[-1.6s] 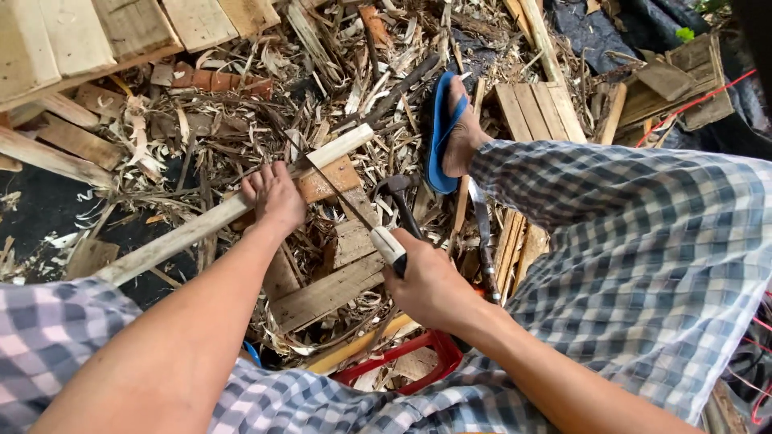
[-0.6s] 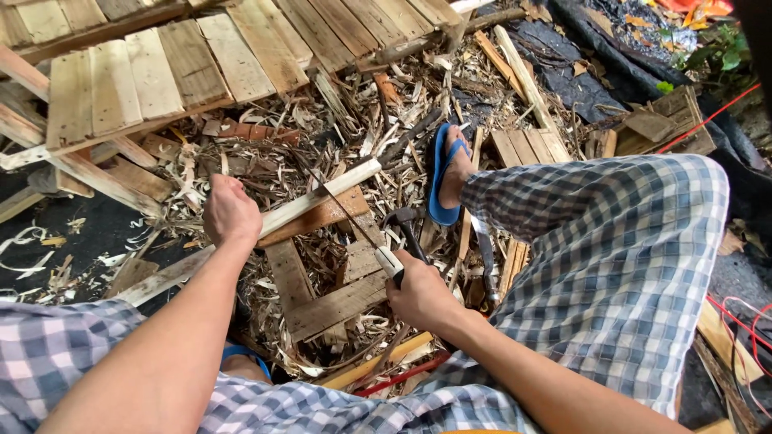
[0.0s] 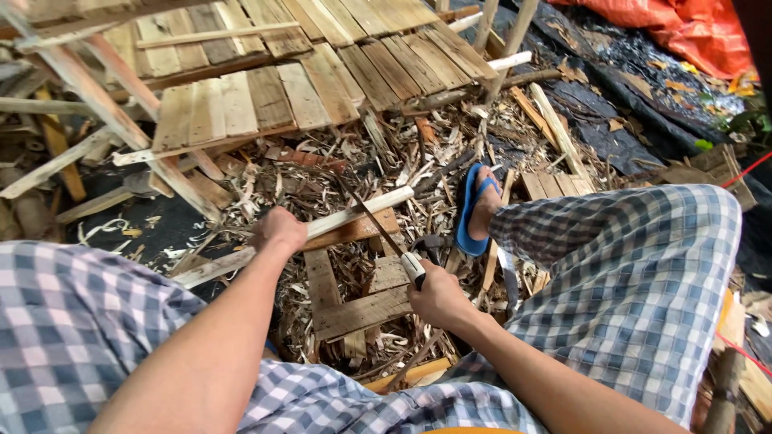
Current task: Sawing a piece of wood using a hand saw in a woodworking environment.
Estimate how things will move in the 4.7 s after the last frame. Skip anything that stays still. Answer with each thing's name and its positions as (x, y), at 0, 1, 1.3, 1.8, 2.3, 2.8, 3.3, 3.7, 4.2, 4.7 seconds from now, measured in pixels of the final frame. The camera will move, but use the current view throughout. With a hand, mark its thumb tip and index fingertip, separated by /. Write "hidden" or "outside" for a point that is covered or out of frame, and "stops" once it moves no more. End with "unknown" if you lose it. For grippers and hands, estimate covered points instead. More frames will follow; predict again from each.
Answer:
hand saw with white and black handle: (384, 233) (372, 248) (370, 244) (363, 232) (364, 231) (365, 240) (368, 247) (361, 239) (372, 247) (365, 245)
long pale wooden strip: (293, 235) (290, 255) (287, 256) (296, 256) (299, 258) (299, 262) (295, 264) (300, 263) (302, 258) (295, 260)
left hand: (293, 227)/(294, 228) (334, 240)/(327, 227) (332, 234)/(325, 231) (339, 234)/(331, 232) (343, 239)/(334, 237) (346, 242)/(335, 240) (342, 240)/(331, 234) (342, 243)/(329, 238) (337, 238)/(327, 234) (335, 238)/(325, 236)
right hand: (410, 290)/(409, 275) (392, 308)/(393, 293) (396, 305)/(394, 292) (386, 290)/(386, 278) (382, 287)/(384, 274) (391, 299)/(392, 284) (392, 302)/(395, 287) (379, 298)/(382, 282) (404, 314)/(402, 301) (399, 314)/(395, 303)

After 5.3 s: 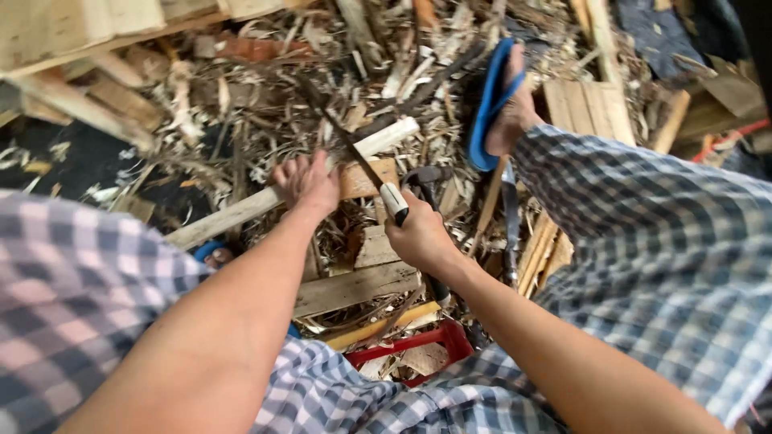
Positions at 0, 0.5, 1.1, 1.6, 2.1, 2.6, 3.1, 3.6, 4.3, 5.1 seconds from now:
hand saw with white and black handle: (364, 164) (353, 164) (365, 188) (367, 193) (364, 176) (378, 187) (368, 179) (372, 193) (357, 175) (358, 175)
long pale wooden strip: (291, 188) (289, 194) (277, 196) (272, 194) (285, 194) (286, 185) (287, 189) (283, 194) (296, 199) (290, 201)
right hand: (381, 233)/(384, 218) (374, 227)/(376, 209) (395, 262)/(394, 246) (403, 271)/(399, 252) (396, 253)/(396, 237) (411, 272)/(404, 246) (395, 255)/(393, 239) (402, 272)/(400, 252) (373, 229)/(376, 213) (388, 250)/(390, 233)

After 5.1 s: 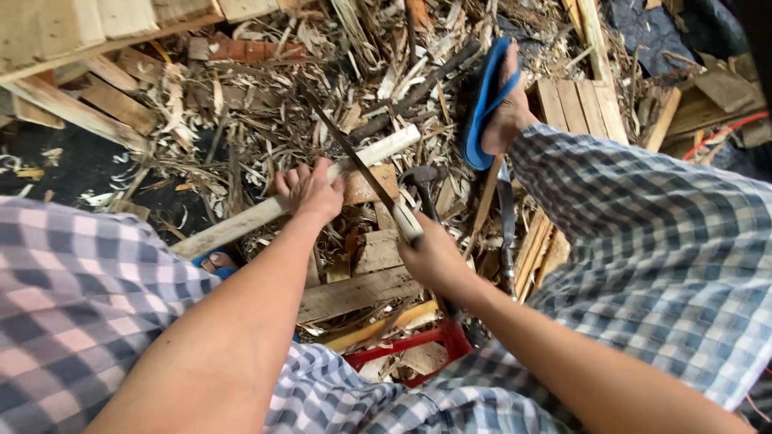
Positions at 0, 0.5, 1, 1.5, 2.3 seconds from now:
hand saw with white and black handle: (365, 172) (365, 163) (360, 163) (384, 189) (368, 174)
right hand: (394, 249)/(396, 232) (378, 233)/(388, 205) (379, 228)/(381, 211) (418, 269)/(414, 249) (382, 234)/(383, 215)

